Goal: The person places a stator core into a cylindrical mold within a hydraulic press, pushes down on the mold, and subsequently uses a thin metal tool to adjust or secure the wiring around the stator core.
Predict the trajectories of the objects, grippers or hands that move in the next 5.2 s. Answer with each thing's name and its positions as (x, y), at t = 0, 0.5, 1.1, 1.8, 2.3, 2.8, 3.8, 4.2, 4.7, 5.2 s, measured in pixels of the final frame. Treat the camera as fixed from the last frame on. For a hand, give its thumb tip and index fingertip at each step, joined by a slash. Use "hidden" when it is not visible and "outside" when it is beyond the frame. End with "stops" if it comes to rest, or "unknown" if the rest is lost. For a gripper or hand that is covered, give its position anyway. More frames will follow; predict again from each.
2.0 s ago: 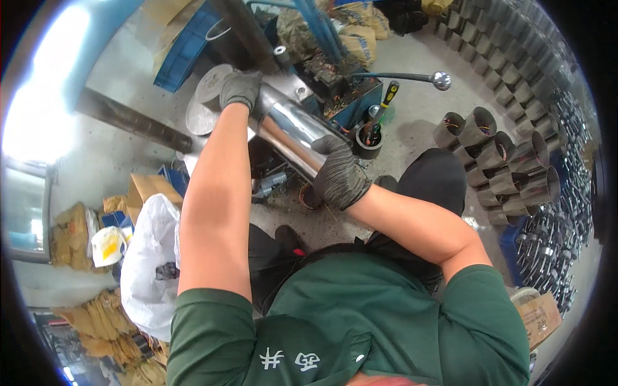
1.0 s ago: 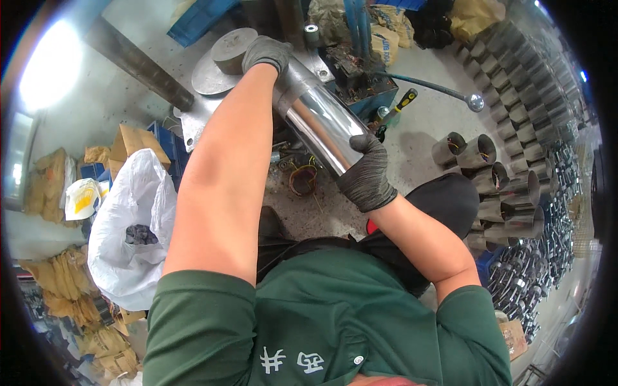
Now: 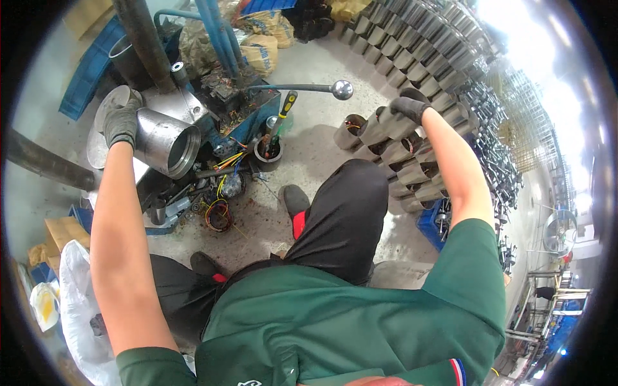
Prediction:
shiny steel motor shell: (388, 125) (411, 120) (412, 126) stops
grey metal cylindrical mold: (164, 143) (178, 137) (190, 127) (187, 129) (172, 130) (149, 87) (104, 93) hidden hidden hidden
stator core with copper windings and wires: (219, 216) (219, 216) (219, 216) (219, 216) (219, 216) (219, 216) (219, 216) (218, 216) (247, 221) (235, 207)
left hand: (136, 94)/(114, 98) (133, 95)/(125, 103) (148, 96)/(149, 99) (143, 93)/(144, 99) (142, 139)/(131, 137) (116, 117)/(141, 101) (64, 175)/(63, 163) (86, 264)/(74, 246) (103, 252)/(91, 239) (122, 241)/(105, 230)
right hand: (395, 107)/(398, 110) (409, 103)/(421, 104) (185, 181)/(164, 160) (200, 134)/(204, 158) (167, 125)/(166, 130) (140, 123)/(138, 105) (76, 77)/(81, 64) (236, 226)/(222, 222) (250, 227)/(238, 221) (232, 208)/(229, 203)

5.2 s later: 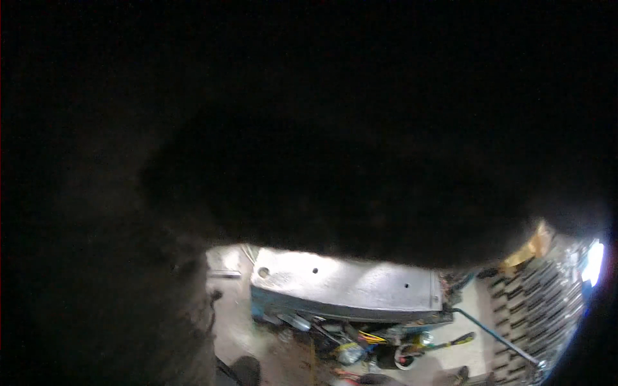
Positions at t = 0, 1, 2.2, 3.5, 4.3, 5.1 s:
stator core with copper windings and wires: (324, 364) (417, 310) (376, 309) (382, 308) (386, 306) (377, 313)
left hand: (305, 349)/(290, 309) (431, 315)/(420, 282) (398, 308)/(385, 274) (400, 292)/(387, 272) (400, 280)/(384, 253) (377, 323)/(372, 295)
right hand: (355, 379)/(346, 368) (474, 316)/(441, 307) (431, 310)/(415, 293) (439, 313)/(416, 296) (433, 313)/(418, 291) (411, 321)/(424, 282)

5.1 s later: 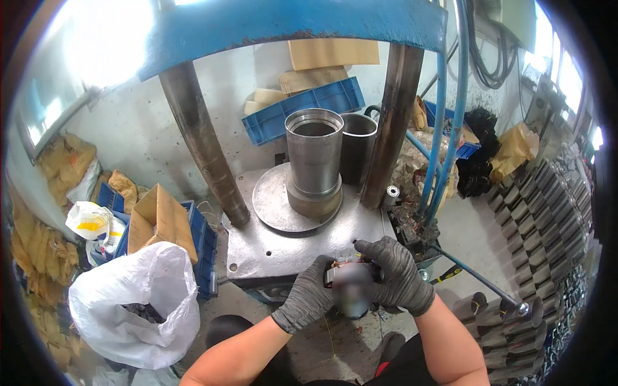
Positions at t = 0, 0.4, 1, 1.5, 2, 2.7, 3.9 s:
stator core with copper windings and wires: (351, 275) (319, 243) (307, 238) (309, 239) (324, 243) (336, 245) (342, 255)
thin metal tool: hidden hidden (395, 240) (370, 268) (382, 279) (366, 280) (399, 277)
left hand: (345, 285)/(335, 262) (320, 260)/(310, 239) (304, 258)/(312, 238) (305, 257)/(307, 248) (321, 262)/(324, 241) (334, 269)/(321, 246) (328, 266)/(335, 246)
right hand: (361, 282)/(360, 247) (386, 232)/(399, 221) (395, 260)/(393, 234) (407, 310)/(397, 294) (390, 287)/(383, 277) (360, 290)/(356, 279) (370, 270)/(377, 246)

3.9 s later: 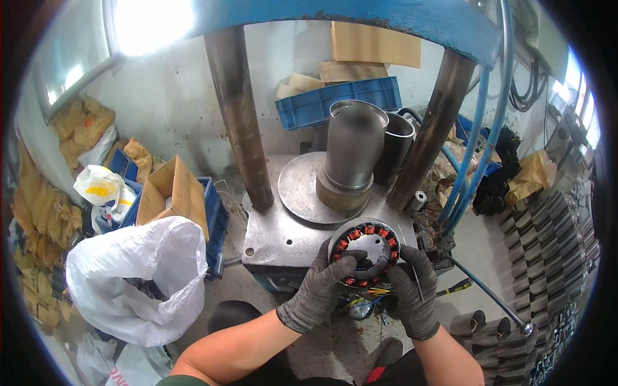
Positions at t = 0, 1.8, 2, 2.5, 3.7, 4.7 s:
stator core with copper windings and wires: (364, 253) (340, 232) (338, 232) (336, 231) (334, 235) (353, 242)
thin metal tool: (417, 282) (385, 291) (378, 291) (370, 289) (404, 271) (416, 274)
left hand: (352, 263)/(357, 243) (348, 251)/(344, 229) (344, 248)/(332, 219) (342, 251)/(333, 219) (335, 256)/(335, 227) (357, 260)/(350, 229)
right hand: (390, 271)/(399, 248) (386, 298)/(383, 288) (377, 296)/(372, 285) (366, 295)/(362, 282) (403, 277)/(395, 271) (419, 274)/(410, 270)

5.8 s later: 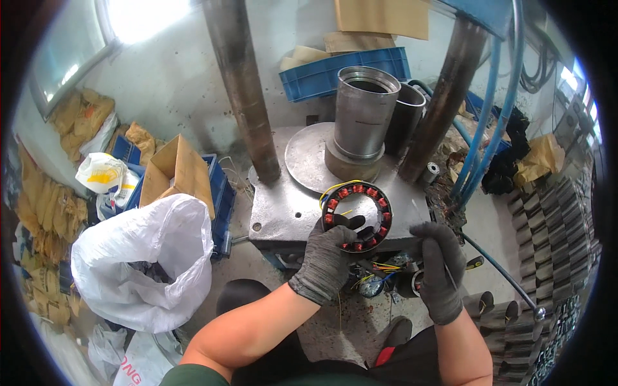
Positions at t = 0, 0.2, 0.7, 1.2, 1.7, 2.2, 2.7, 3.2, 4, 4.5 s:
stator core with copper windings and wires: (356, 217) (362, 221) (380, 234) (365, 241) (366, 242) (366, 243) (366, 243) (368, 245) (379, 239) (346, 206)
thin metal tool: (446, 268) (435, 252) (430, 254) (466, 260) (434, 254) (429, 252) (432, 252) (441, 230) (435, 255) (435, 209)
left hand: (351, 235)/(356, 215) (357, 243)/(363, 217) (378, 241)/(364, 210) (362, 240)/(359, 206) (367, 240)/(363, 211) (362, 241)/(362, 208) (355, 242)/(362, 208) (371, 244)/(365, 213) (370, 240)/(364, 220) (337, 226)/(340, 204)
right hand: (427, 244)/(418, 237) (414, 233)/(409, 219) (399, 243)/(409, 228) (446, 250)/(439, 237) (434, 254)/(424, 246) (438, 253)/(426, 246) (437, 254)/(426, 248) (454, 230)/(442, 227) (408, 243)/(413, 217) (435, 212)/(434, 205)

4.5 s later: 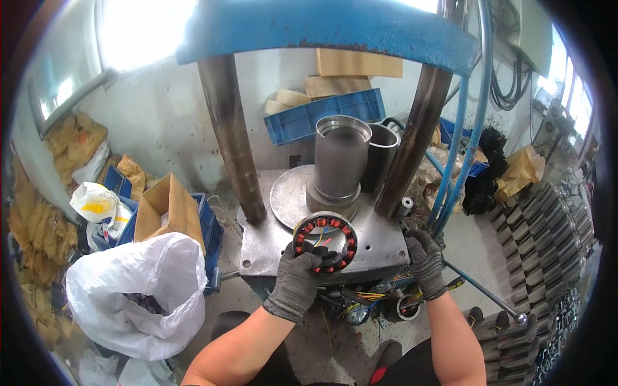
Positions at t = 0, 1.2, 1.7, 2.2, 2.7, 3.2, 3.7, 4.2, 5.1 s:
stator core with copper windings and wires: (324, 243) (370, 270) (370, 296) (369, 289) (368, 296) (377, 290) (376, 293) (376, 295) (368, 284)
left hand: (318, 262)/(320, 242) (374, 313)/(365, 264) (353, 284)/(362, 259) (357, 283)/(358, 261) (353, 284)/(358, 261) (364, 292)/(375, 278) (356, 293)/(366, 268) (367, 294)/(368, 286) (361, 278)/(352, 244)
right hand: (409, 241)/(409, 235) (373, 276)/(374, 246) (400, 277)/(365, 274) (372, 321)/(383, 262) (355, 335)/(383, 273) (402, 285)/(376, 268) (363, 324)/(382, 268) (362, 322)/(371, 274) (373, 306)/(361, 266)

